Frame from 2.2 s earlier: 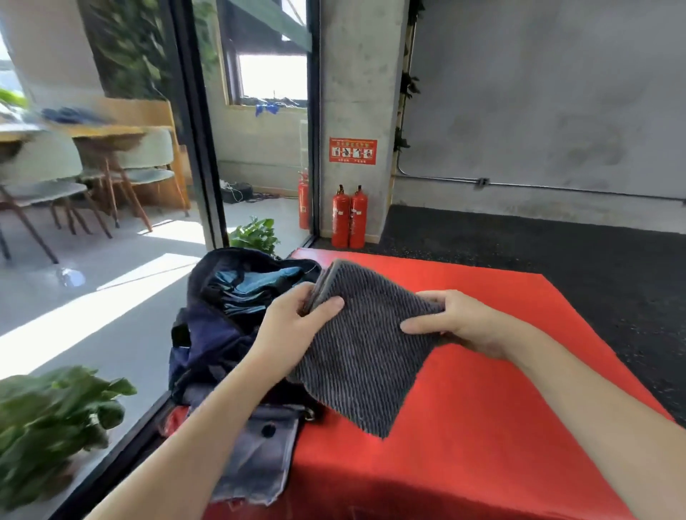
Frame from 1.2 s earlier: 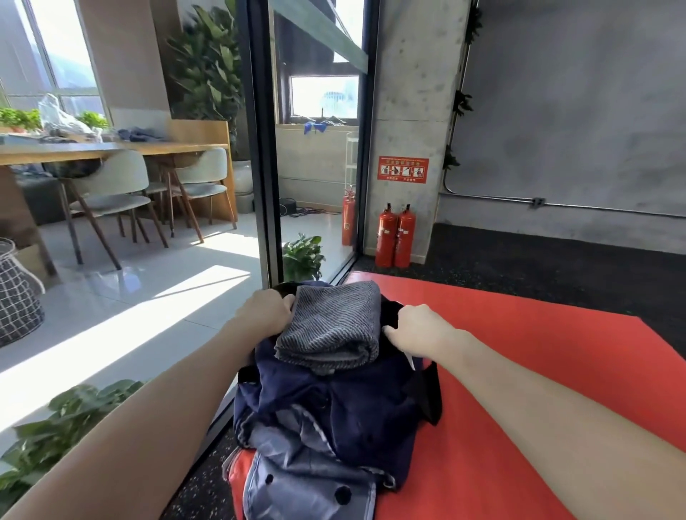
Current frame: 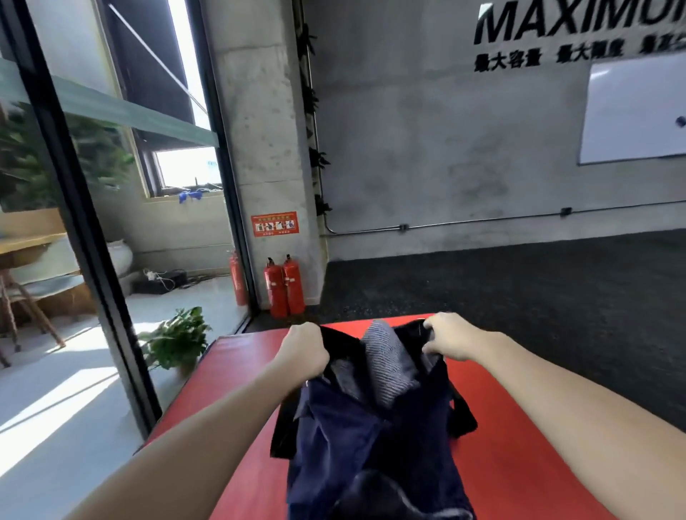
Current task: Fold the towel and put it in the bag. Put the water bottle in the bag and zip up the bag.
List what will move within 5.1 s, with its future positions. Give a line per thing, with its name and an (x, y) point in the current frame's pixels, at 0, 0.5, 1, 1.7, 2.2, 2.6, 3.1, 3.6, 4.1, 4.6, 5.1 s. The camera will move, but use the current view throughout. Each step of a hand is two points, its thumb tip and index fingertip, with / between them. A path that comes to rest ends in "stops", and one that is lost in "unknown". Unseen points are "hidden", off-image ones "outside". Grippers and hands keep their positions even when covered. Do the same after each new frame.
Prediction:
gray striped towel: (388, 362) (394, 349) stops
navy duffel bag: (373, 434) (380, 430) (418, 427) (380, 423) (380, 423) (380, 423) (380, 423) (380, 423) (388, 431) (384, 398) (380, 397)
translucent water bottle with white lid: hidden hidden hidden outside outside outside outside outside outside (440, 450) (421, 434)
left hand: (313, 351)/(312, 355) (407, 356)/(410, 361) (427, 334)/(417, 340) outside outside outside outside (528, 462)/(536, 438) (437, 461)/(451, 457) (420, 381)/(445, 382) (432, 380)/(452, 378)
right hand: (430, 355)/(438, 348) (417, 322)/(416, 304) (441, 314)/(439, 300) outside outside outside outside (663, 519)/(659, 459) outside/(504, 466) (425, 477)/(444, 419) (421, 424)/(423, 423)

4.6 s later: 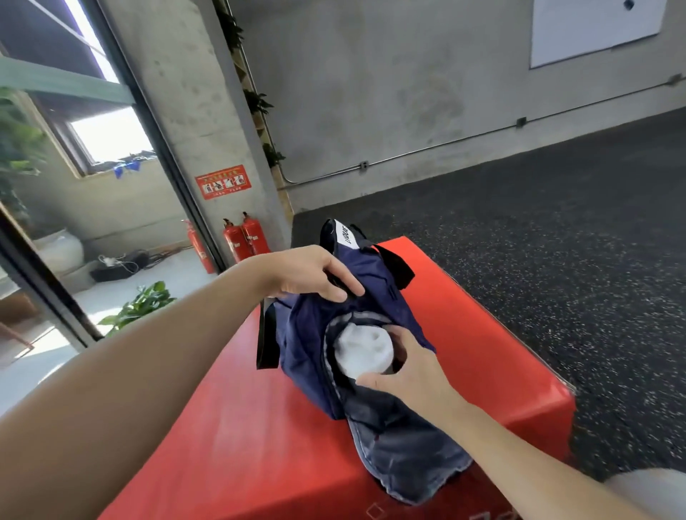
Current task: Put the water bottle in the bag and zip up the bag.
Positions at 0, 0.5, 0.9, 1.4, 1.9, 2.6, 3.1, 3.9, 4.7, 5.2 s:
navy duffel bag: (343, 327) (339, 326) (349, 345) (350, 347) (366, 338) (380, 337) (376, 327) (367, 315) (357, 314) (346, 315)
translucent water bottle with white lid: (363, 353) (356, 346) (365, 371) stops
left hand: (342, 296)/(365, 292) (351, 291)/(370, 286) (349, 337)/(375, 325) (326, 294)/(340, 275) (284, 254)/(294, 247) (307, 269)/(314, 263) (311, 260)/(317, 250) (300, 258)/(308, 255) (312, 252)/(320, 254) (335, 269)/(344, 264)
right hand: (359, 380)/(376, 328) (359, 337)/(366, 337) (369, 376)/(375, 361) (360, 291)/(366, 298) (316, 231)/(313, 235) (322, 270)/(320, 268) (312, 246)/(312, 244) (318, 244)/(321, 245) (332, 246)/(332, 247) (343, 251)/(343, 251)

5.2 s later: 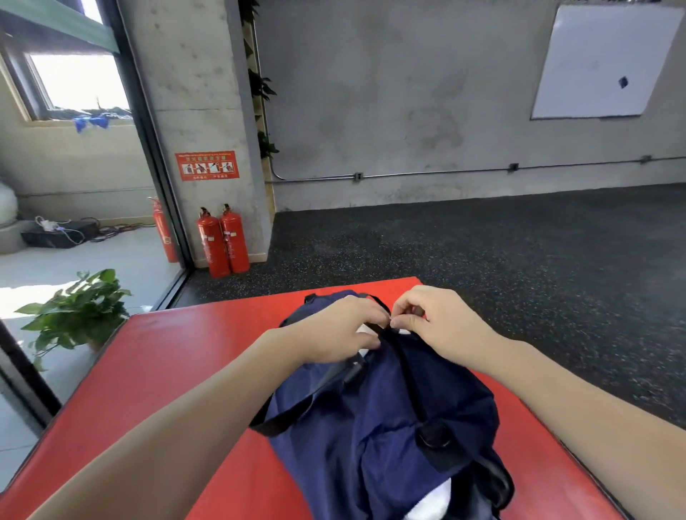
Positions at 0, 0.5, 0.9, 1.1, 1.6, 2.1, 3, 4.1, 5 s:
navy duffel bag: (381, 407) (386, 426) (390, 447) (397, 462) (389, 463) (413, 486) (411, 449) (423, 469) (439, 477)
left hand: (376, 344)/(388, 337) (371, 335)/(391, 341) (371, 344)/(397, 342) (393, 399)/(419, 390) outside outside (431, 495)/(461, 482) (533, 509)/(532, 500) (526, 467)/(518, 467)
right hand: (394, 323)/(395, 325) (433, 366)/(438, 370) (419, 386)/(429, 373) (447, 395)/(454, 384) outside (577, 498)/outside (501, 512)/outside outside/(528, 515) (513, 500)/(516, 488)

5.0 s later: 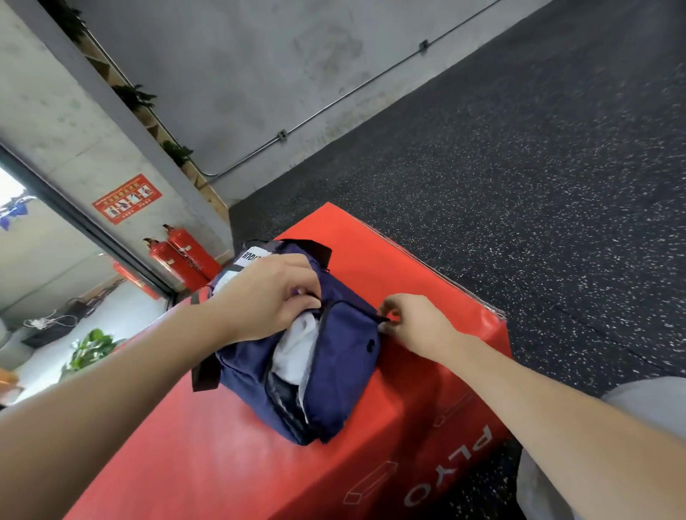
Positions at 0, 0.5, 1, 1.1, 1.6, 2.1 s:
navy duffel bag: (289, 338) (274, 345) (263, 329) (261, 334) (270, 332) (291, 300)
left hand: (317, 298)/(313, 301) (290, 305)/(292, 308) (263, 355)/(267, 357) (265, 356)/(267, 358) (323, 422)/(325, 409) (210, 314)/(193, 309)
right hand: (379, 328)/(379, 319) (326, 304)/(318, 301) (313, 314)/(303, 306) (298, 351)/(284, 344) (308, 316)/(303, 317) (348, 243)/(360, 228)

